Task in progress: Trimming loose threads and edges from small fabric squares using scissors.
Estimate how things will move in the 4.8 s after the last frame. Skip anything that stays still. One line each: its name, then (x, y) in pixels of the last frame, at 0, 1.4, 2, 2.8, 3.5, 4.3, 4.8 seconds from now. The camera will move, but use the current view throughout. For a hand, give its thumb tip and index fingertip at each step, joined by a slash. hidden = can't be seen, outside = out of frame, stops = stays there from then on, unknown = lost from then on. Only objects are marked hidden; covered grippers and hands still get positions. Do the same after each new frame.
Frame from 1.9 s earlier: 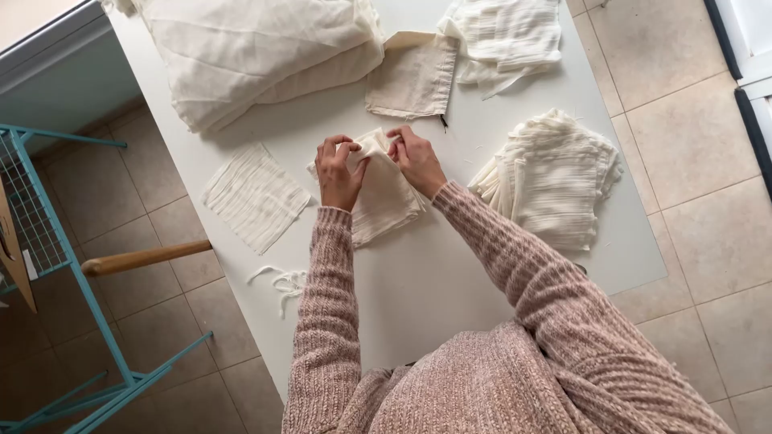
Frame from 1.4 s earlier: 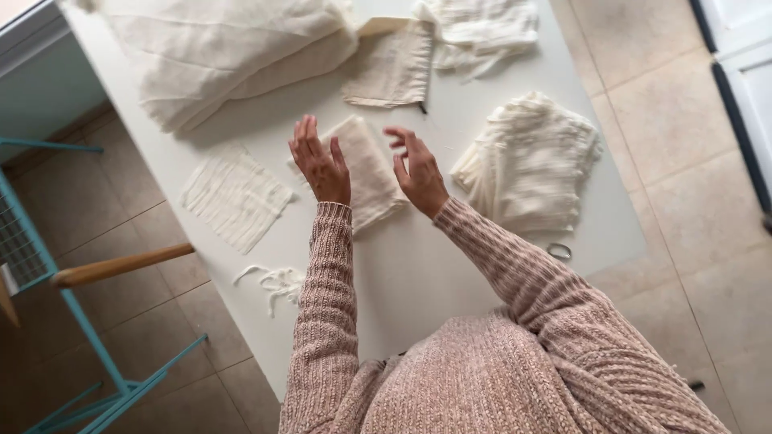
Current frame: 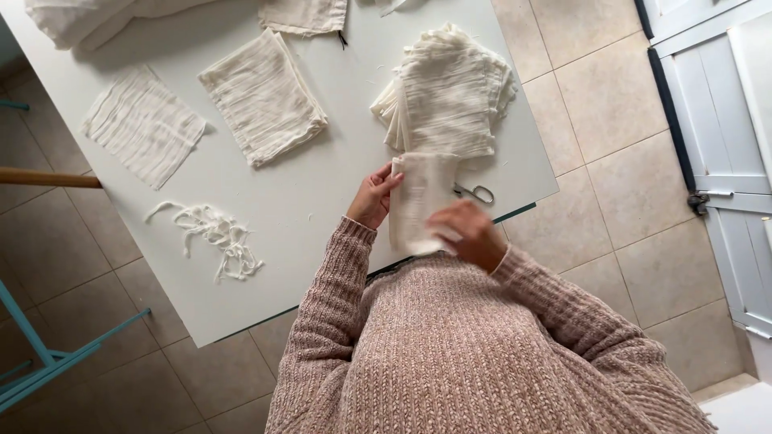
metal scissors: (470, 193) (409, 257) (352, 308) (339, 304) (341, 306) (329, 301) (323, 294)
cream fabric square: (423, 203) (348, 207) (348, 207) (342, 216) (346, 217) (342, 221) (341, 222)
left hand: (399, 174)/(403, 159) (309, 282)/(304, 268) (298, 291)/(297, 276) (317, 279)/(320, 278) (321, 279)/(324, 278) stops
right hand: (432, 228)/(428, 222) (424, 273)/(410, 264) (350, 319)/(355, 312) (335, 318)/(348, 320) (338, 322)/(355, 325) (329, 314)/(349, 320) (320, 304)/(340, 309)

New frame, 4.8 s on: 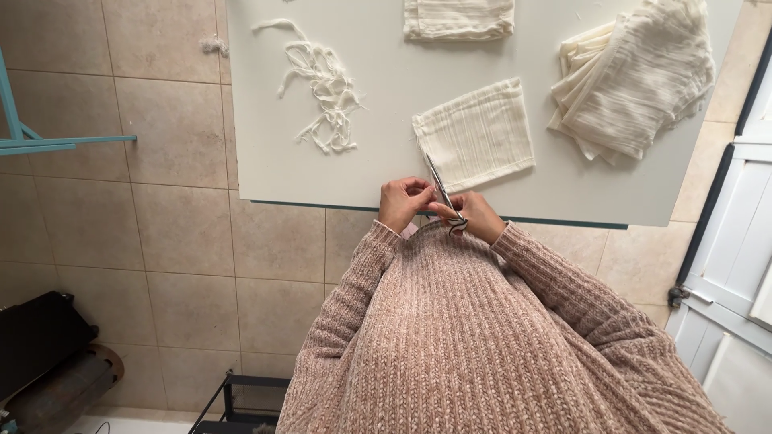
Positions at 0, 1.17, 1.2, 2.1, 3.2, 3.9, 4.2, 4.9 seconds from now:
metal scissors: (446, 198) (440, 179) (441, 179) (435, 161) (475, 167) (475, 230) (460, 219) (455, 220)
cream fabric square: (474, 136) (474, 133) (475, 133) (478, 132) (472, 129) (477, 116) stops
left hand: (434, 190)/(432, 188) (432, 190)/(432, 189) (432, 191)/(432, 189) (436, 195)/(434, 192) (387, 161)/(377, 147) (403, 173)/(402, 153) (428, 177)/(428, 173) (439, 178)/(439, 180)
right hand: (431, 207)/(448, 222) (425, 188)/(441, 204) (425, 188)/(441, 203) (420, 172)/(436, 187) (473, 167)/(472, 151) (464, 249)/(465, 242) (443, 229)/(445, 229) (434, 226)/(441, 235)

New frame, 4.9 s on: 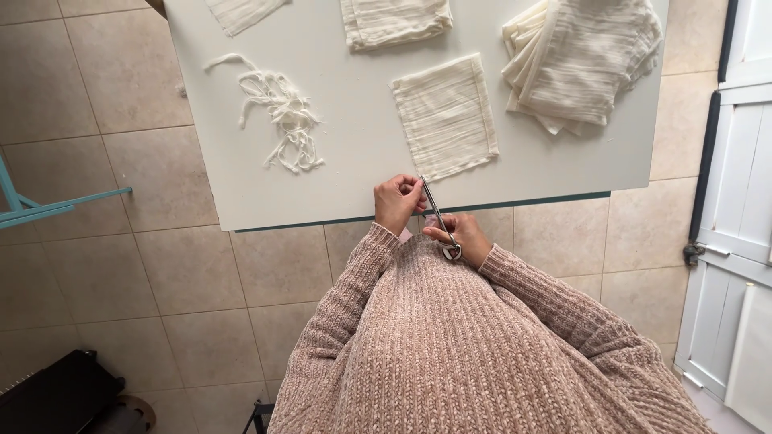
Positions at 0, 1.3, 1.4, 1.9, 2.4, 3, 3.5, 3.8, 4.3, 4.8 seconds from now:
metal scissors: (440, 223) (437, 210) (437, 209) (438, 204) (436, 200) (435, 196) (436, 185) (434, 179) (433, 174) (431, 167)
right hand: (421, 232)/(430, 240) (424, 222)/(432, 233) (424, 220)/(432, 233) (425, 216)/(434, 229) (423, 212)/(431, 226) (420, 206)/(429, 221) (421, 196)/(429, 210) (423, 190)/(431, 203) (420, 185)/(429, 199) (420, 180)/(429, 195)

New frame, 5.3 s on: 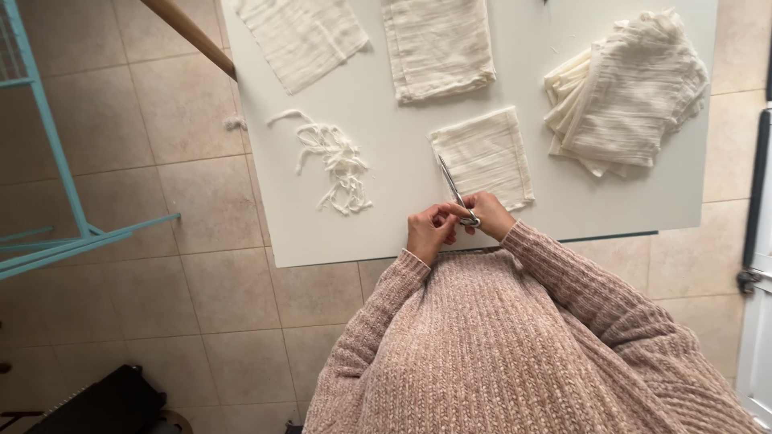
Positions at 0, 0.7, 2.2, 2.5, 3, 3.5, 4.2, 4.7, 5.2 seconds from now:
metal scissors: (458, 197) (457, 186) (449, 171) (531, 157) (599, 187) (661, 193) (661, 193) (661, 193) (573, 190)
cream fabric square: (482, 163) (484, 161) (480, 162) (481, 163) (482, 167) (425, 72) (427, 59) stops
cream fabric square: (635, 93) (635, 93) (635, 93) (635, 93) (635, 93) (604, 104) (615, 112) (491, 197) (465, 188)
thin cream fabric strip: hidden hidden (432, 171) (373, 185) (367, 189) stops
left hand: (452, 214)/(451, 217) (454, 217)/(452, 216) (444, 220)/(444, 216) (357, 197)/(356, 194) (478, 136)/(465, 110) (461, 37)/(460, 9) (569, 112)/(590, 134) (461, 178)/(458, 156) (428, 230)/(428, 225)
right hand: (445, 208)/(456, 223) (441, 200)/(452, 213) (433, 182)/(444, 195) (497, 172)/(507, 170) (585, 213)/(584, 179) (597, 152)/(598, 148) (606, 147)/(605, 146) (513, 238)/(517, 217) (554, 204)/(572, 186)

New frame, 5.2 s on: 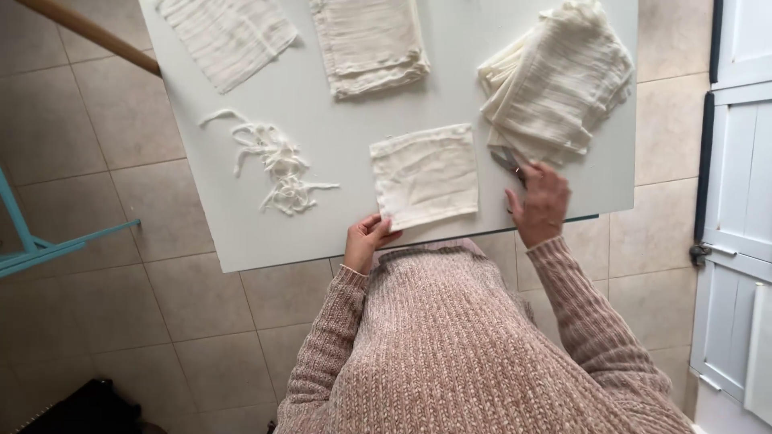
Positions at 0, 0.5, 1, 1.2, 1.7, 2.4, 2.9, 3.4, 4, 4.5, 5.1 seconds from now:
metal scissors: (516, 169) (529, 183) (437, 273) (435, 277) (426, 264) (427, 264) (426, 260) (421, 258) (411, 254) (401, 240) (393, 232)
cream fabric square: (425, 176) (426, 173) (437, 163) stops
left hand: (386, 220)/(387, 214) (396, 216)/(393, 212) (405, 215)/(406, 217) (405, 219)/(403, 218) (403, 217)/(402, 217) (403, 217)/(401, 219) (401, 219)/(401, 218) (401, 219)/(402, 219) (403, 222)/(404, 220) (407, 224)/(405, 222) (406, 227)/(405, 227)
right hand: (508, 186)/(523, 166) (539, 199)/(548, 186) (442, 288)/(435, 260) (427, 284)/(428, 276) (417, 268)/(421, 267) (420, 273)/(425, 280) (415, 267)/(425, 268) (415, 267)/(427, 270) (409, 258)/(420, 268) (404, 244)/(416, 258) (401, 236)/(414, 248)

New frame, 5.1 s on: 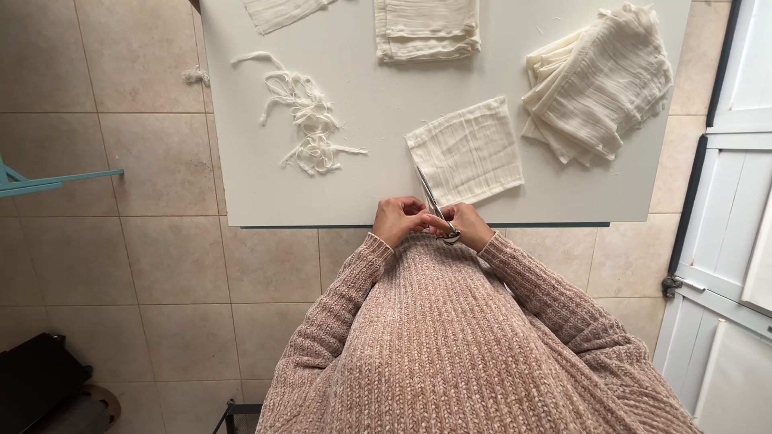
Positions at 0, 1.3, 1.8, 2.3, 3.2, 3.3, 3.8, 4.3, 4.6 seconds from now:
metal scissors: (438, 209) (428, 184) (425, 176) (463, 161) (477, 141) (477, 131) (470, 144) (486, 211) (463, 232)
cream fabric square: (466, 153) (467, 152) (467, 151) (464, 155) (466, 147) (462, 143) (460, 126) (468, 129) (468, 129)
left hand: (426, 212)/(424, 211) (428, 216)/(425, 215) (430, 220)/(425, 218) (320, 154)/(320, 152) (421, 164)/(437, 136) (449, 185)/(461, 158) (458, 196)/(453, 167) (416, 191)/(408, 164) (415, 204)/(410, 187)
right hand: (423, 219)/(433, 234) (414, 198)/(425, 210) (410, 190)/(421, 203) (443, 165)/(451, 155) (462, 151)/(472, 127) (461, 135)/(471, 115) (462, 144)/(472, 126) (471, 215)/(479, 203) (448, 240)/(454, 235)

